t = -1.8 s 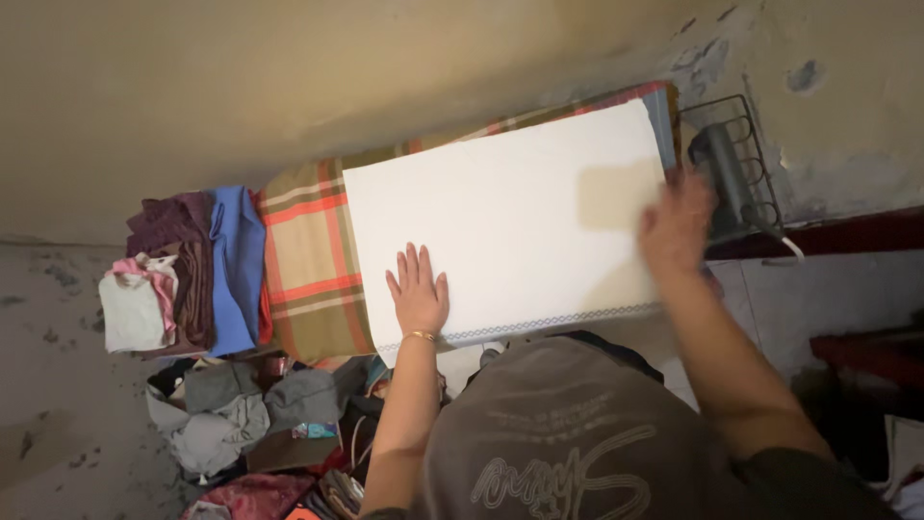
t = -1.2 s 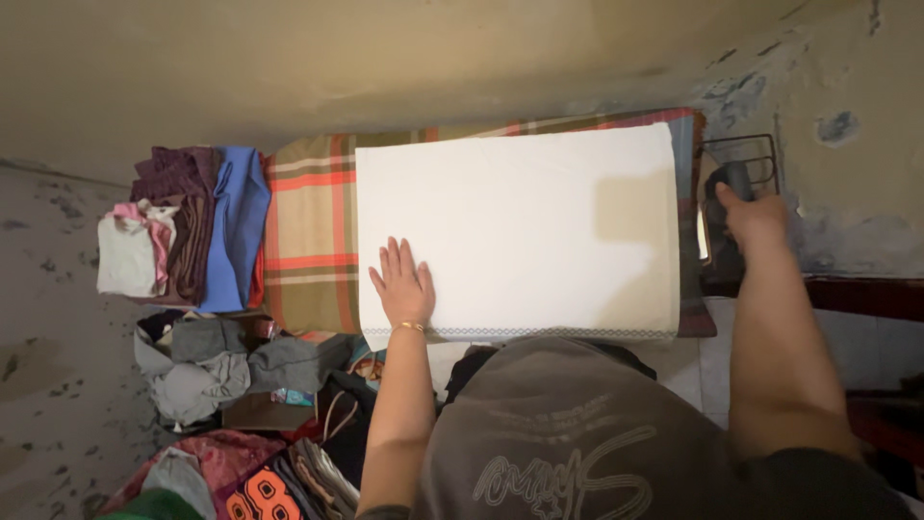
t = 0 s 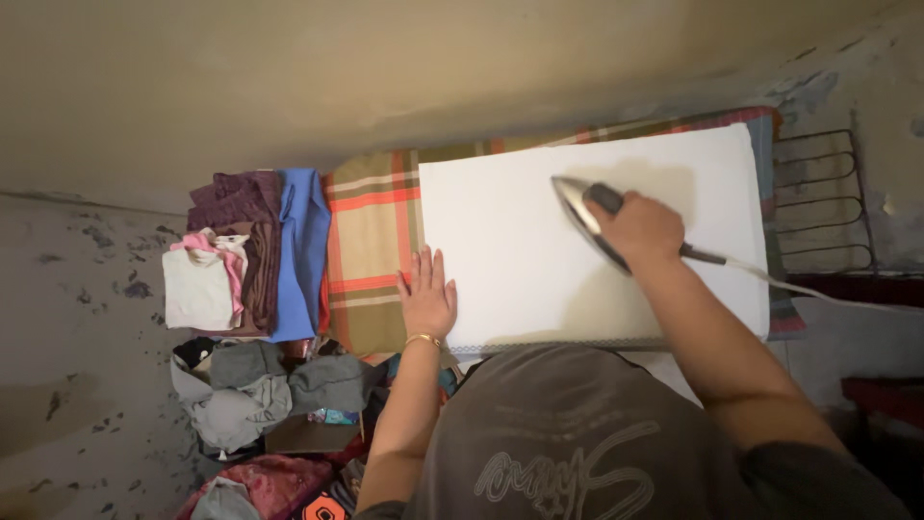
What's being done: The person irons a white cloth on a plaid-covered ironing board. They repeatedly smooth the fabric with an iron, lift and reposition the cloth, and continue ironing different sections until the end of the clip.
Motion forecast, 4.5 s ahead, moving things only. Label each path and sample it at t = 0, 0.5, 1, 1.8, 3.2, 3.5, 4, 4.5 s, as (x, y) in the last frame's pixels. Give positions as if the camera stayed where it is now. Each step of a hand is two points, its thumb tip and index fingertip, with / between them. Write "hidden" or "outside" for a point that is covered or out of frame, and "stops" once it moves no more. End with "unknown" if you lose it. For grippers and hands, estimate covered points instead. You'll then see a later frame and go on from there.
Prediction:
electric clothes iron: (606, 224) (578, 229) (618, 242) (704, 253) (482, 263) (566, 274) (703, 264) (737, 229)
left hand: (450, 284)/(436, 252) (450, 283)/(434, 251) (450, 281)/(434, 247) (448, 278)/(432, 245) (439, 346)/(411, 343) (457, 321)/(440, 304) (513, 256)/(494, 222) (509, 252)/(487, 220)
right hand: (586, 205)/(624, 213) (558, 213)/(596, 221) (599, 226)/(641, 238) (692, 233)/(735, 252) (460, 269)/(497, 254) (548, 266)/(588, 272) (690, 241)/(731, 264) (722, 203)/(765, 231)

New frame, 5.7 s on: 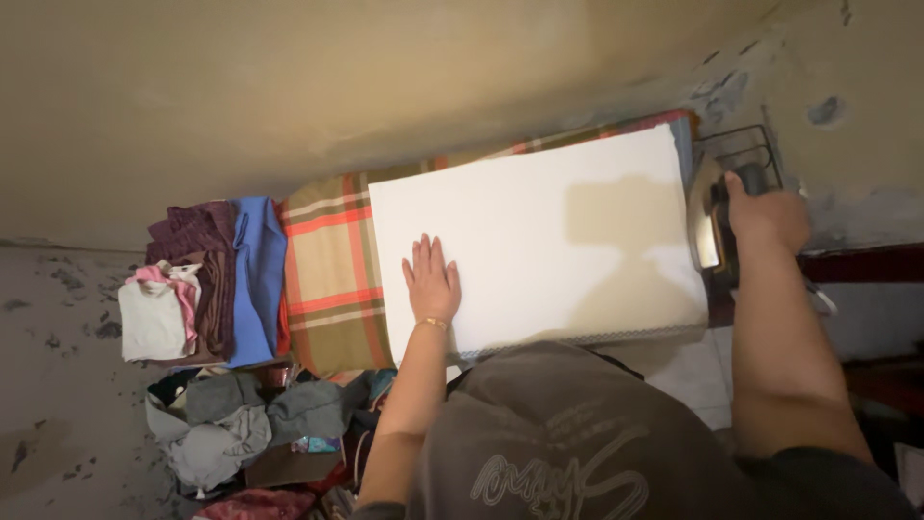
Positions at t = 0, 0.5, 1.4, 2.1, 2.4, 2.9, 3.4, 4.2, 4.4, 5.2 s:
white cloth with patterned border: (539, 246) (539, 246) (539, 246) (536, 267) (527, 274) (521, 291) (536, 274) (489, 172) (464, 162) (527, 398)
electric clothes iron: (726, 217) (738, 221) (739, 232) (703, 228) stops
left hand: (452, 265)/(434, 239) (441, 291)/(414, 267) (405, 340)/(372, 335) (404, 361)/(385, 362) (398, 369)/(378, 350) (422, 392)/(429, 362) (401, 326)/(400, 307) (233, 127)/(228, 112) (134, 139)/(125, 126) (413, 457)/(419, 456)
right hand: (726, 178)/(767, 211) (732, 186)/(775, 218) (726, 198)/(766, 225) (651, 297)/(661, 294) (489, 416)/(490, 365) (452, 395)/(432, 375) (508, 385)/(495, 377) unknown

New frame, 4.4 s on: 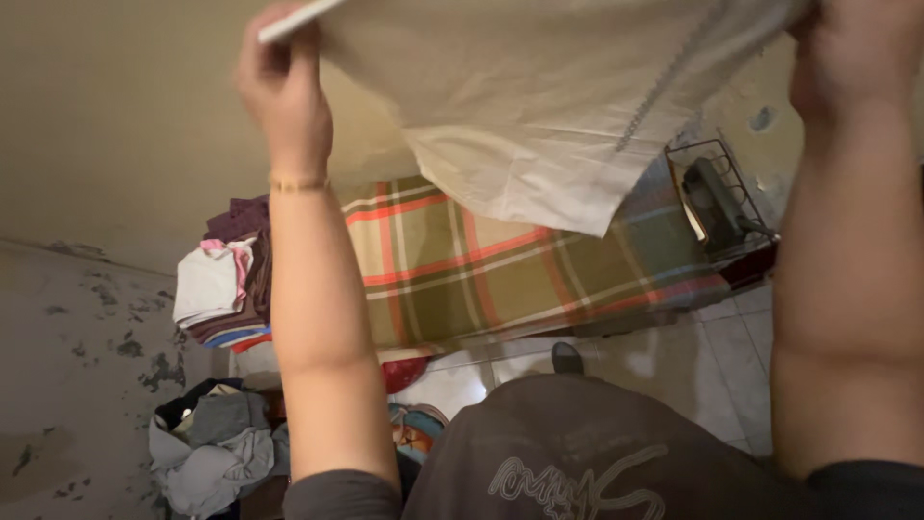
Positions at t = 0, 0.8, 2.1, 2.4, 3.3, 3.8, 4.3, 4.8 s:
white cloth with patterned border: (541, 94) (575, 363) (581, 216) (583, 216) (578, 229) stops
electric clothes iron: (710, 202) (710, 202) (710, 202) (710, 202) (710, 202) (759, 185) (774, 196) (705, 219)
left hand: (309, 33)/(304, 22) (471, 409)/(475, 410) (465, 169)/(467, 177) (472, 167)/(463, 169) (507, 220)/(483, 201) (469, 277)/(450, 254) (466, 279)/(449, 256) (467, 282)/(447, 261)
right hand: outside (656, 385)/(664, 386) (661, 119)/(665, 126) (657, 124)/(669, 125) (714, 162)/(738, 140) (741, 157)/(775, 163) (771, 158)/(803, 166) (695, 206)/(736, 208)

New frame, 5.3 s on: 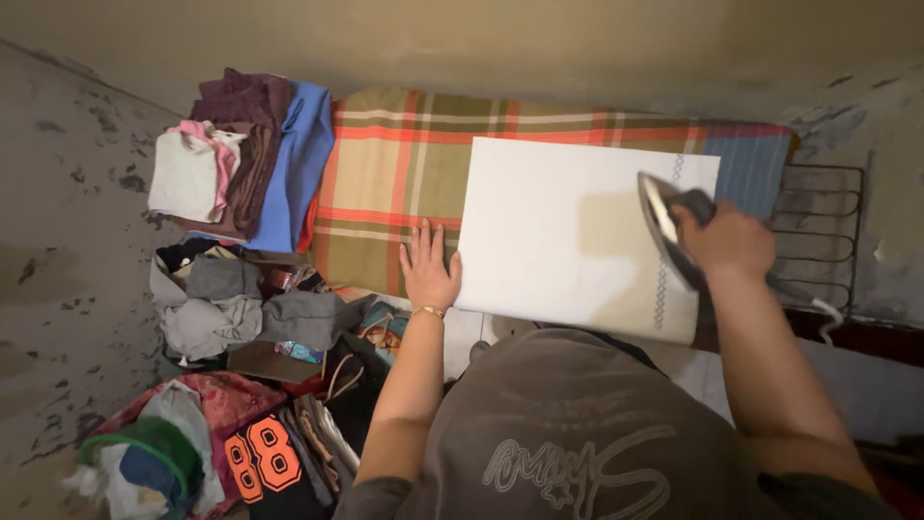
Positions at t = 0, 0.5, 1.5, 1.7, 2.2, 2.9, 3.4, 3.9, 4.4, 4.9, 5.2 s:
electric clothes iron: (683, 231) (679, 239) (615, 168) (590, 215) (537, 182) (541, 269) (530, 272) (646, 266) (688, 244) (705, 231) (710, 244)
left hand: (457, 256)/(437, 226) (461, 248)/(443, 218) (441, 268)/(420, 240) (427, 270)/(404, 243) (434, 274)/(411, 246) (434, 275)/(413, 245) (431, 275)/(413, 244) (492, 250)/(480, 222) (546, 242)/(540, 202) stops
right hand: (678, 212)/(718, 224) (669, 232)/(706, 225) (595, 158)/(629, 151) (572, 216)/(599, 202) (519, 173)/(554, 164) (526, 277)/(555, 261) (510, 286)/(536, 270) (641, 251)/(679, 265) (683, 224)/(716, 243) (703, 206)/(734, 231) (708, 217)/(740, 244)

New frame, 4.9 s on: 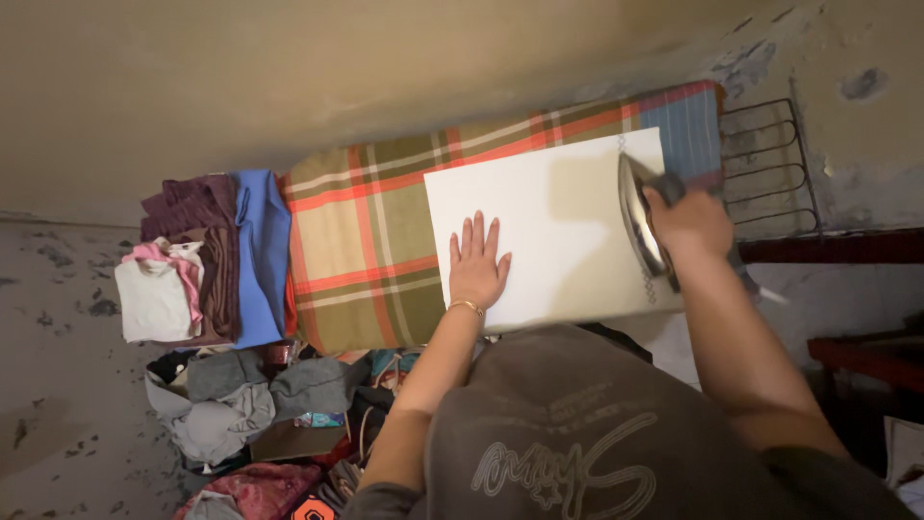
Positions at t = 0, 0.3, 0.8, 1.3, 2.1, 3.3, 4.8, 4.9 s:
electric clothes iron: (654, 217) (662, 227) (628, 240) (546, 208) (469, 231) (603, 265) (656, 180) (638, 204)
left hand: (508, 256)/(493, 220) (507, 256)/(493, 220) (468, 254)/(451, 223) (425, 283)/(404, 255) (399, 305)/(373, 281) (431, 292)/(410, 264) (470, 277)/(456, 242) (469, 276)/(455, 242)
right hand: (646, 192)/(684, 208) (653, 202)/(693, 218) (615, 220)/(656, 224) (523, 198)/(562, 194) (446, 229)/(478, 213) (590, 249)/(633, 257) (645, 159)/(687, 170) (626, 185)/(667, 189)

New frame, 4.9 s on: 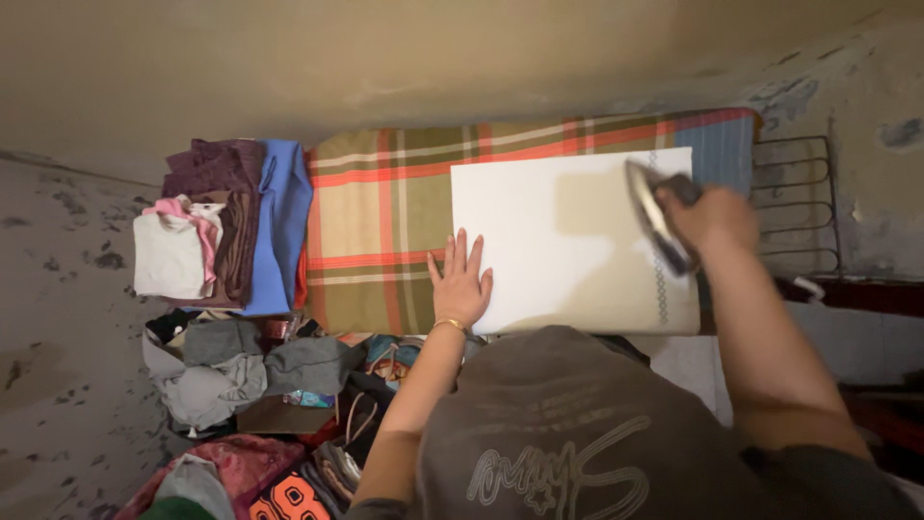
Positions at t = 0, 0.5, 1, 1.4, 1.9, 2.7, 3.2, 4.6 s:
electric clothes iron: (667, 217) (590, 197) (509, 228) (488, 212) (485, 252) (556, 269) (626, 277) (562, 227)
left hand: (488, 271)/(478, 236) (430, 277)/(409, 248) (411, 283)/(388, 256) (406, 284)/(388, 258) (402, 286)/(385, 257) (416, 275)/(400, 251) (508, 235)/(496, 199) (449, 218)/(425, 186)
right hand: (658, 196)/(698, 205) (571, 181)/(607, 183) (491, 221)/(525, 211) (470, 207)/(504, 200) (468, 244)/(500, 236) (541, 256)/(579, 258) (621, 258)/(659, 270) (546, 219)/(578, 212)

